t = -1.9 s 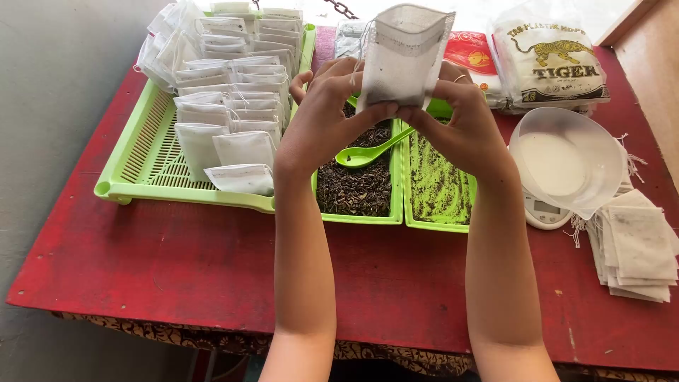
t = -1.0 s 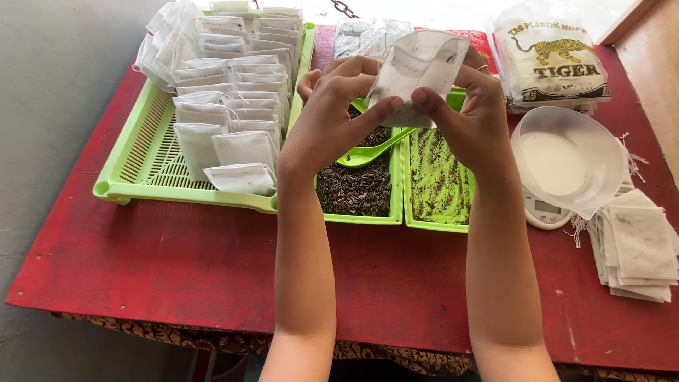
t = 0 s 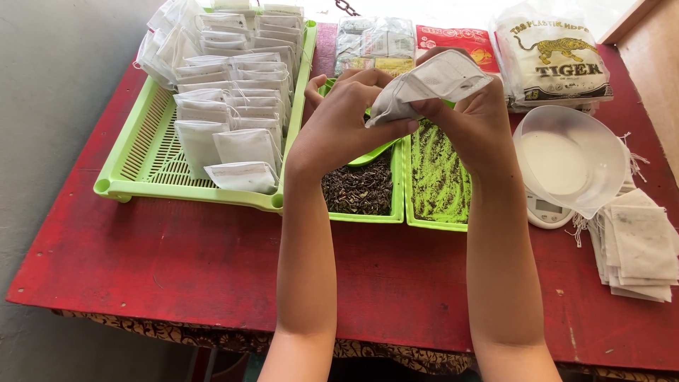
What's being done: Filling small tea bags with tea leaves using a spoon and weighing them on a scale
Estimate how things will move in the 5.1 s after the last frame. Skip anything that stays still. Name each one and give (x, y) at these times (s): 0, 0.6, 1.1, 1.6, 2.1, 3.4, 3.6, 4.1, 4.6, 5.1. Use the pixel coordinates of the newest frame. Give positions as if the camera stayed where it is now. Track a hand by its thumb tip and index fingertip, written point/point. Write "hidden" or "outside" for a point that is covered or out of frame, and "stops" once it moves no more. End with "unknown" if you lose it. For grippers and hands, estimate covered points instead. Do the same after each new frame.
white filled tea bag: (430, 87) (413, 76) (415, 68) (415, 67) (396, 81) (384, 82) (388, 79) (386, 79) (374, 88) (402, 76)
left hand: (418, 125)/(400, 130) (401, 82)/(402, 109) (401, 74)/(406, 63) (408, 80)/(398, 95) (399, 84)/(392, 87) (369, 96)/(357, 98) (377, 96)/(369, 102) (378, 107)/(368, 90) (359, 98)/(348, 99) (378, 84)/(374, 89)
right hand: (413, 98)/(418, 68) (418, 88)/(413, 82) (423, 85)/(422, 74) (420, 85)/(419, 69) (407, 97)/(406, 82) (399, 92)/(402, 90) (403, 91)/(408, 93) (404, 85)/(413, 94) (394, 94)/(404, 93) (424, 87)/(430, 88)

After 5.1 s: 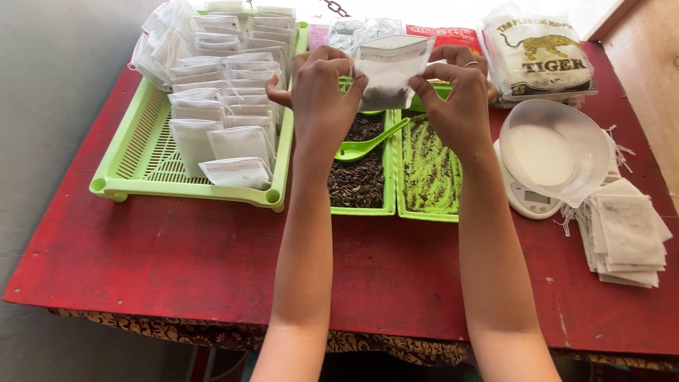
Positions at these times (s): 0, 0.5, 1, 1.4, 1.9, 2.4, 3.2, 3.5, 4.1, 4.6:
white filled tea bag: (388, 72) (513, 102) (572, 123) (560, 130) (554, 122) (554, 122) (554, 122) (554, 122) (555, 122) (567, 115)
left hand: (365, 80)/(362, 85) (492, 105)/(483, 108) (537, 121)/(541, 129) (537, 120)/(530, 125) (527, 119)/(521, 112) (506, 113)/(507, 110) (520, 112)/(511, 92) (533, 113)/(524, 95) (545, 108)/(538, 100) (540, 103)/(539, 100)
right hand: (410, 82)/(415, 83) (534, 110)/(546, 109) (592, 137)/(603, 137) (578, 145)/(584, 145) (585, 144)/(596, 129) (620, 139)/(618, 136) (607, 137)/(612, 129) (594, 121)/(597, 115) (582, 111)/(584, 107) (602, 112)/(608, 112)

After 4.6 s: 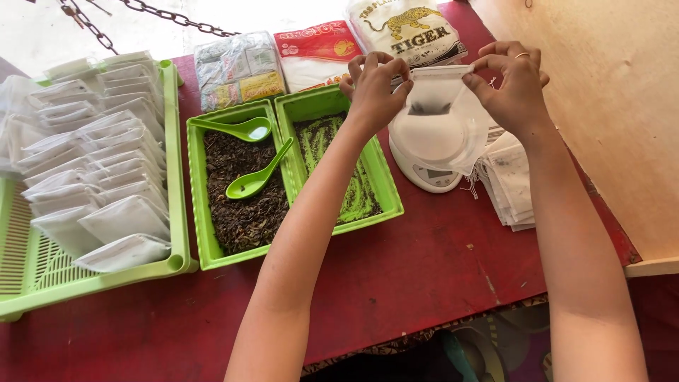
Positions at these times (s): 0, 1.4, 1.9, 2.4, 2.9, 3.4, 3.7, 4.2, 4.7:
white filled tea bag: (435, 90) outside outside outside stops
white drawstring tea bag: hidden hidden hidden hidden hidden hidden hidden (501, 131) (492, 49)
left hand: (409, 85)/(408, 82) outside outside outside (116, 109)/(84, 106) (398, 69)/(383, 55) (494, 93)/(484, 76) (496, 100)/(478, 101) (477, 76)/(456, 72)
right hand: (462, 80)/(468, 78) outside outside outside (146, 99)/(133, 100) (437, 59)/(430, 56) (519, 96)/(518, 94) (487, 121)/(497, 133) (502, 57)/(508, 54)

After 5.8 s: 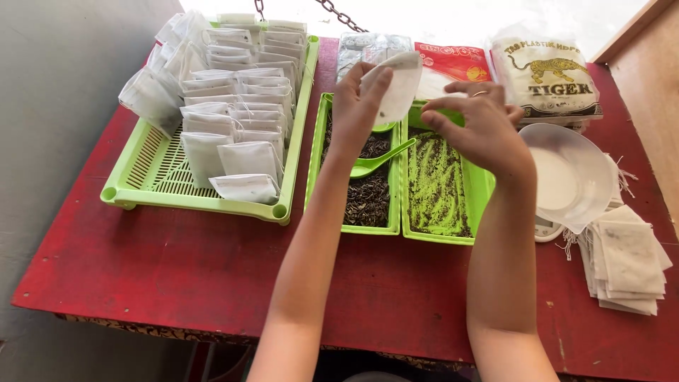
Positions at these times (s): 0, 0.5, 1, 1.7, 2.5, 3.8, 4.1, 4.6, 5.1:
white drawstring tea bag: (393, 88) (416, 119) (442, 127) (428, 114) (421, 124) (416, 149) (420, 134) (419, 147) (440, 131)
left hand: (391, 75)/(389, 84) (425, 127)/(421, 120) (421, 123)/(412, 94) (417, 105)/(413, 110) (407, 120)/(406, 118) (400, 119)/(394, 123) (439, 134)/(419, 109) (428, 123)/(416, 128) (439, 155)/(430, 139)
right hand: (422, 117)/(424, 111) (439, 121)/(437, 93) (446, 120)/(464, 125) (448, 100)/(437, 100) (443, 118)/(452, 111) (441, 131)/(446, 129) (445, 126)/(455, 123) (438, 133)/(445, 123) (469, 121)/(476, 117)

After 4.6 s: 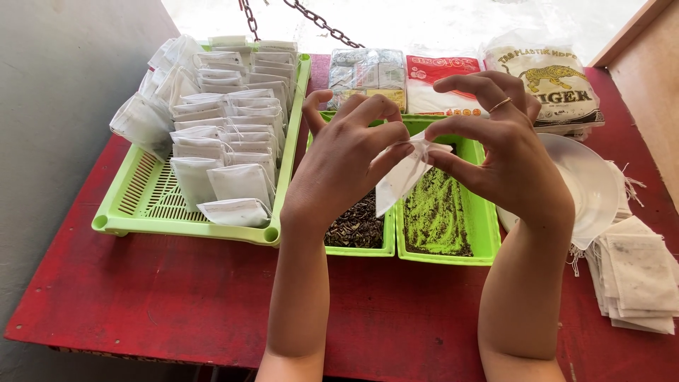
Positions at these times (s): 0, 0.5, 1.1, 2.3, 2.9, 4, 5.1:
white drawstring tea bag: (404, 172) (424, 155) (391, 155) (358, 135) (350, 135) (353, 139) (327, 150)
green plastic spoon: hidden hidden hidden (347, 181) (353, 172) (360, 180) (401, 147)
left hand: (411, 147)/(400, 153) (425, 179)/(416, 162) (403, 186)/(393, 153) (347, 157)/(344, 131) (332, 153)/(338, 140) (331, 160)/(339, 144) (300, 173)/(310, 170)
right hand: (424, 156)/(430, 146) (452, 146)/(459, 141) (415, 147)/(416, 143) (362, 164)/(380, 156) (368, 172)/(373, 167) (372, 166)/(385, 166) (448, 114)/(454, 115)

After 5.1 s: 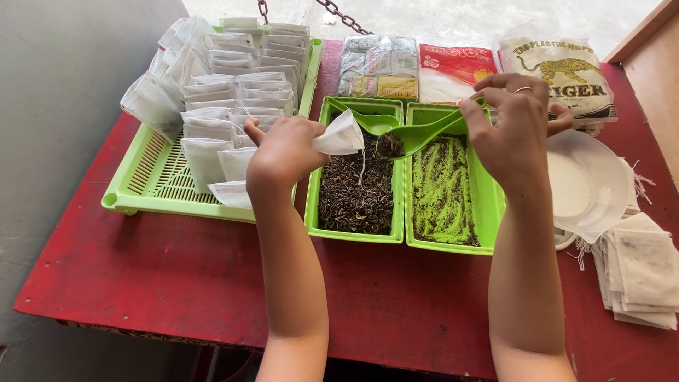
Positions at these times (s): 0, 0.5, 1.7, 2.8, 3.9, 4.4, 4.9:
white drawstring tea bag: (339, 136) (375, 130) (352, 105) (407, 123) (422, 82) (411, 105) (417, 124)
green plastic spoon: (416, 135) (424, 106) (379, 170) stops
left hand: (313, 157)/(321, 156) (374, 153)/(357, 155) (357, 132)/(341, 118) (407, 164)/(395, 119) (401, 141)/(393, 123) (406, 146)/(390, 133) (411, 142)/(400, 135)
right hand: (465, 103)/(470, 104) (479, 87)/(476, 92) (415, 154)/(420, 159) (433, 114)/(431, 106) (412, 125)/(421, 114) (416, 119)/(413, 106) (419, 127)/(422, 105)

